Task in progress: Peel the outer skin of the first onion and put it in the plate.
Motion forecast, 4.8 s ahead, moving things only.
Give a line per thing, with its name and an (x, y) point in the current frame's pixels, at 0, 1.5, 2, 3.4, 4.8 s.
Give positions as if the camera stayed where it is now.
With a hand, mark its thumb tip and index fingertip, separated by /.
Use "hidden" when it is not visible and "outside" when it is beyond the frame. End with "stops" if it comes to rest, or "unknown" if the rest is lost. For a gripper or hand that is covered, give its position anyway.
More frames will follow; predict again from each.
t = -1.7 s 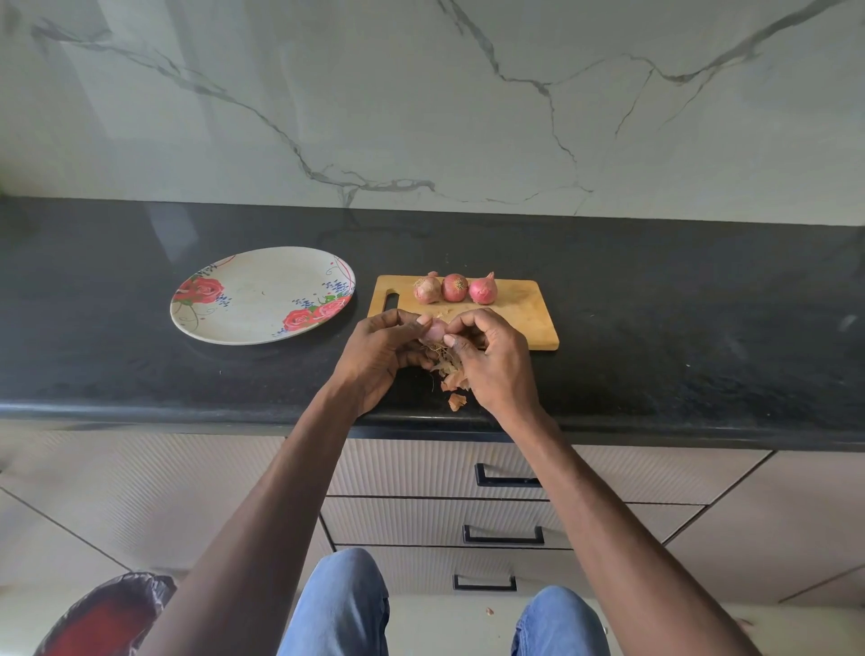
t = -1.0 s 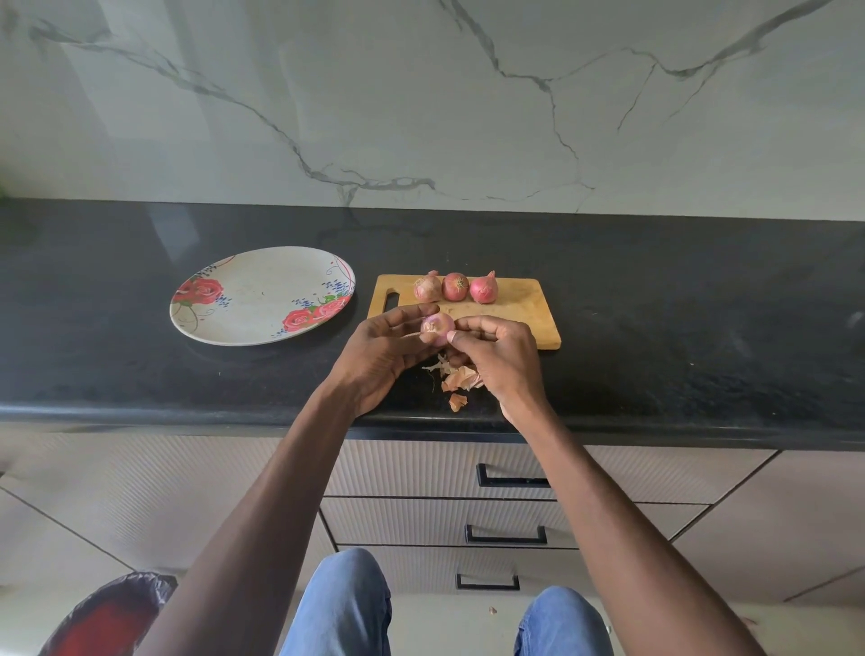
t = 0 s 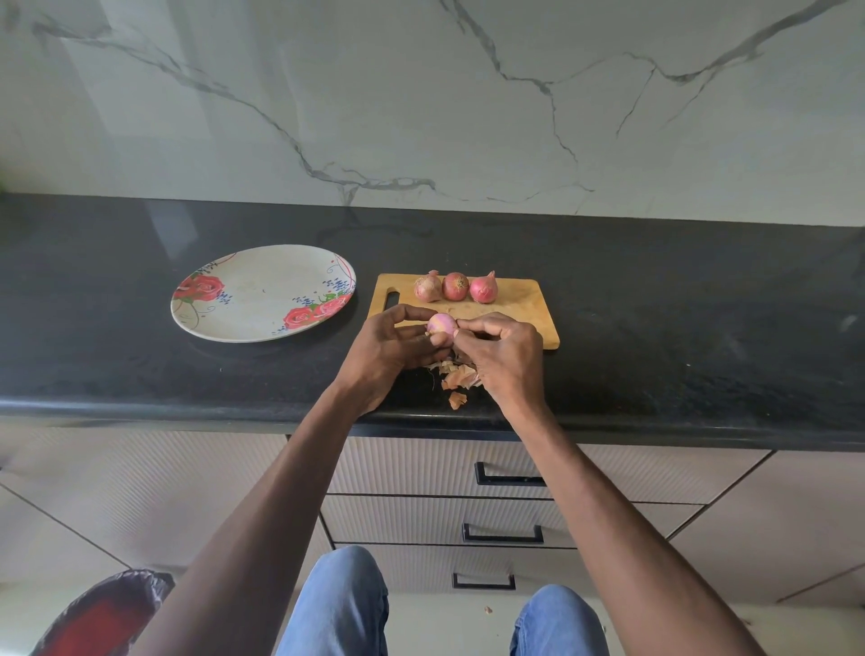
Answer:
small pink onion: (442, 327) (440, 331) (439, 329) (436, 329) (424, 315)
left hand: (443, 339)/(438, 322) (438, 326)/(436, 327) (435, 327)/(442, 327) (429, 317)/(433, 330) (409, 303)/(431, 326)

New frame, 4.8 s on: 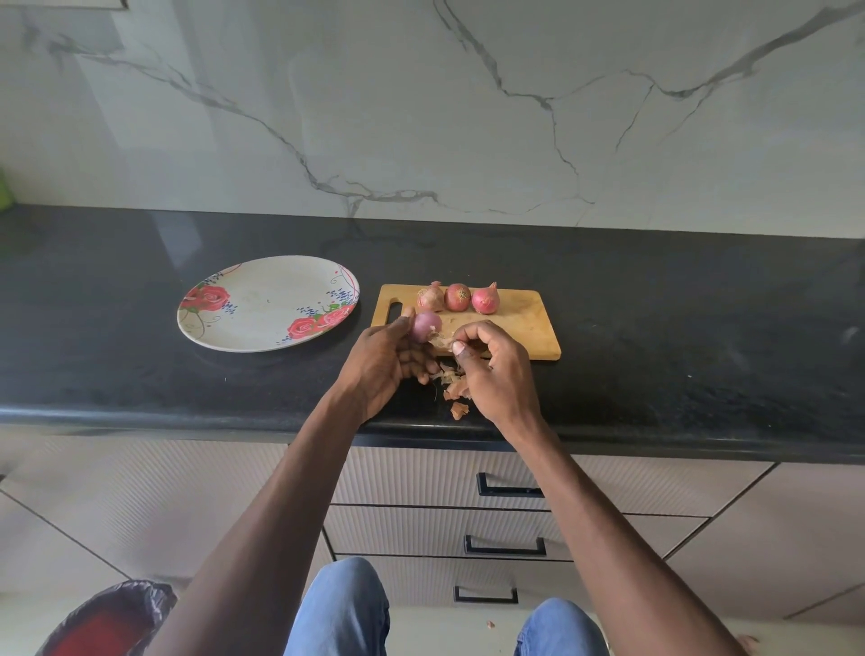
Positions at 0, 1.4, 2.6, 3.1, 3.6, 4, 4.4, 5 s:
small pink onion: (426, 326) (444, 331) (442, 344) (442, 345) (448, 347) (446, 342) (437, 333) (444, 334)
left hand: (411, 314)/(433, 337) (435, 338)/(449, 323) (447, 358)/(451, 333) (446, 356)/(449, 333) (442, 348)/(444, 334) (436, 340)/(443, 325) (435, 348)/(439, 325) (442, 346)/(440, 326)
right hand: (461, 343)/(459, 349) (445, 347)/(453, 327) (455, 344)/(461, 348) (463, 339)/(460, 342) (470, 339)/(468, 337) (477, 339)/(477, 322) (457, 332)/(460, 329) (459, 343)/(460, 332)

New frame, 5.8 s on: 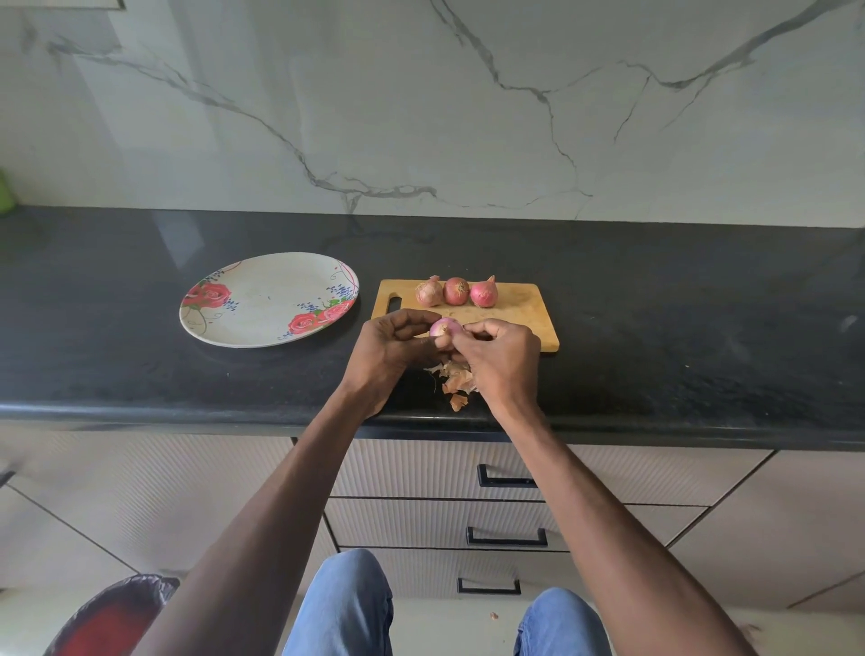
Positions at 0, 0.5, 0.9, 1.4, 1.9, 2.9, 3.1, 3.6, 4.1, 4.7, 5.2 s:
small pink onion: (445, 330) (438, 325) (433, 325) (426, 321) (432, 325) (438, 330) (438, 327) (436, 328) stops
left hand: (446, 341)/(443, 326) (435, 328)/(433, 316) (434, 330)/(441, 323) (423, 323)/(424, 311) (432, 332)/(435, 317) (439, 339)/(442, 321) (435, 337)/(439, 319) (436, 327)/(444, 325) (431, 334)/(432, 310) stops
right hand: (449, 325)/(452, 333) (441, 318)/(449, 325) (451, 330)/(445, 328) (449, 326)/(448, 316) (441, 331)/(446, 322) (437, 329)/(448, 332) (453, 336)/(453, 333) (452, 334)/(453, 330) (442, 324)/(445, 315) (431, 327)/(438, 333) (431, 321)/(444, 336)

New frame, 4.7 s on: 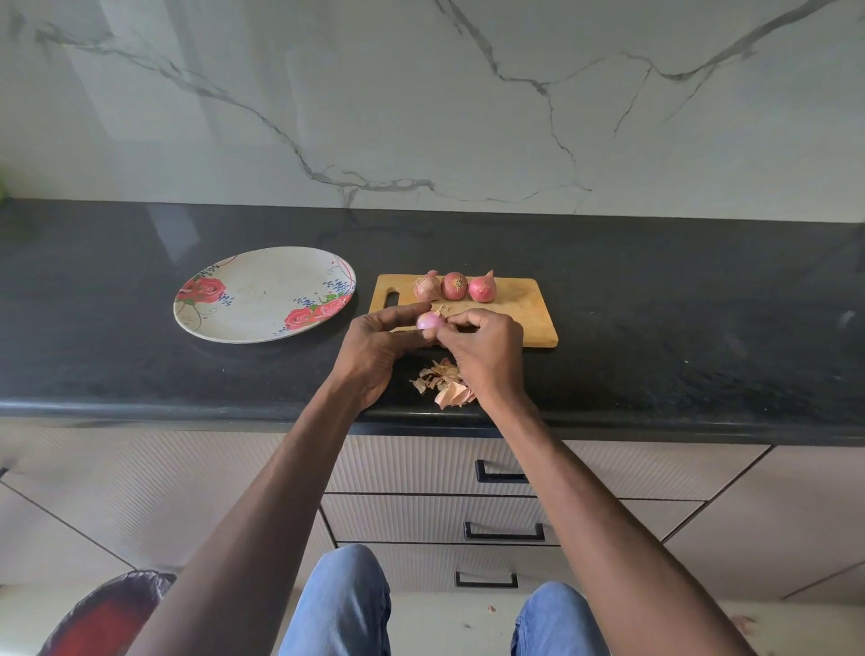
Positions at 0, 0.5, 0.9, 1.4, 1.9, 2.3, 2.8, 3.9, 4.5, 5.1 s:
left hand: (434, 333)/(433, 312) (430, 328)/(432, 308) (420, 323)/(425, 307) (433, 327)/(431, 308) (427, 314)/(431, 305) (415, 309)/(423, 304) (419, 309)/(420, 301) (419, 316)/(434, 314) (411, 309)/(423, 307) (430, 323)/(432, 303)
right hand: (429, 322)/(436, 328) (429, 316)/(442, 331) (448, 314)/(444, 321) (446, 323)/(442, 320) (453, 316)/(448, 318) (460, 313)/(449, 313) (428, 319)/(435, 301) (449, 322)/(445, 324) (461, 319)/(457, 322) (441, 322)/(442, 308)

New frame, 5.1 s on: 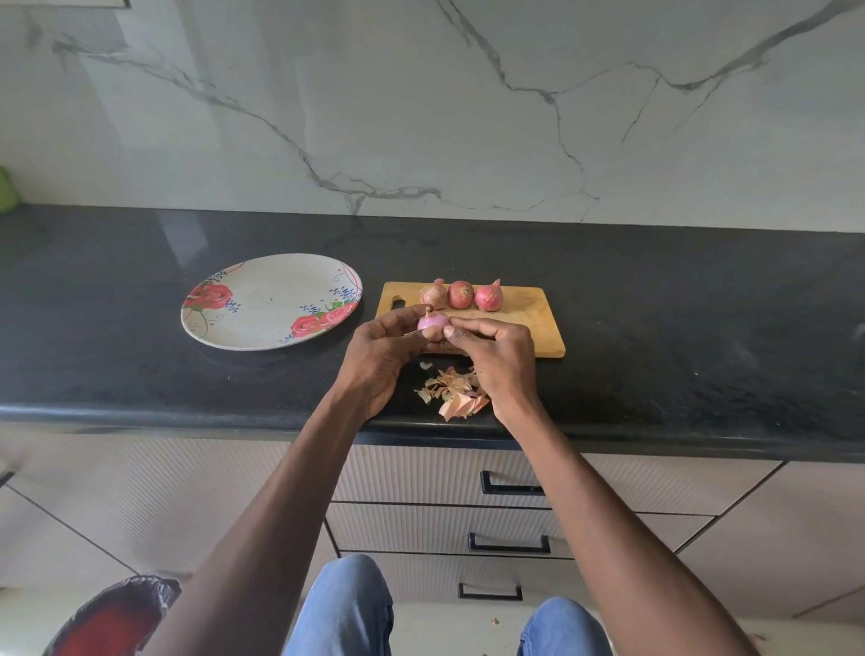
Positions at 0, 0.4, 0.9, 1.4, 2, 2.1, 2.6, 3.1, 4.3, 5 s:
right hand: (447, 331)/(449, 318) (435, 325)/(445, 329) (451, 334)/(456, 330) (453, 336)/(457, 330) (446, 327)/(449, 317) (446, 329)/(449, 320) (437, 329)/(444, 341) (438, 326)/(449, 342) (462, 327)/(458, 322) (467, 323)/(459, 323)

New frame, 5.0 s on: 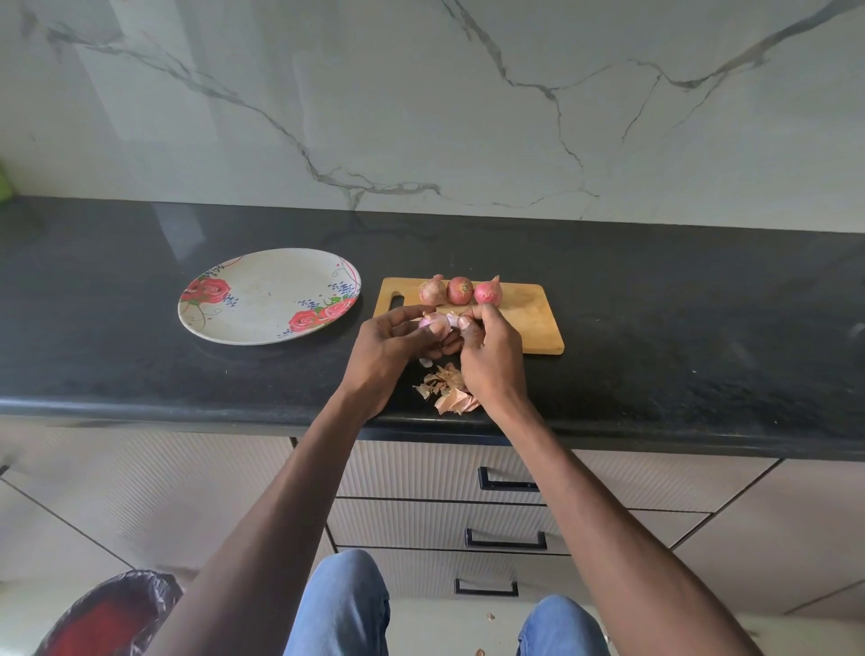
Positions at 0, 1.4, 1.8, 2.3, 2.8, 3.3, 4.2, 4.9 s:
left hand: (440, 328)/(441, 315) (435, 326)/(435, 318) (424, 312)/(435, 313) (413, 311)/(424, 322) (428, 314)/(422, 321) (430, 326)/(427, 316) (437, 339)/(439, 308) (438, 338)/(440, 316)
right hand: (466, 319)/(459, 319) (438, 324)/(438, 326) (450, 325)/(447, 329) (467, 323)/(463, 340) (437, 332)/(443, 315) (461, 323)/(455, 327) (446, 323)/(448, 312) (445, 328)/(448, 325)

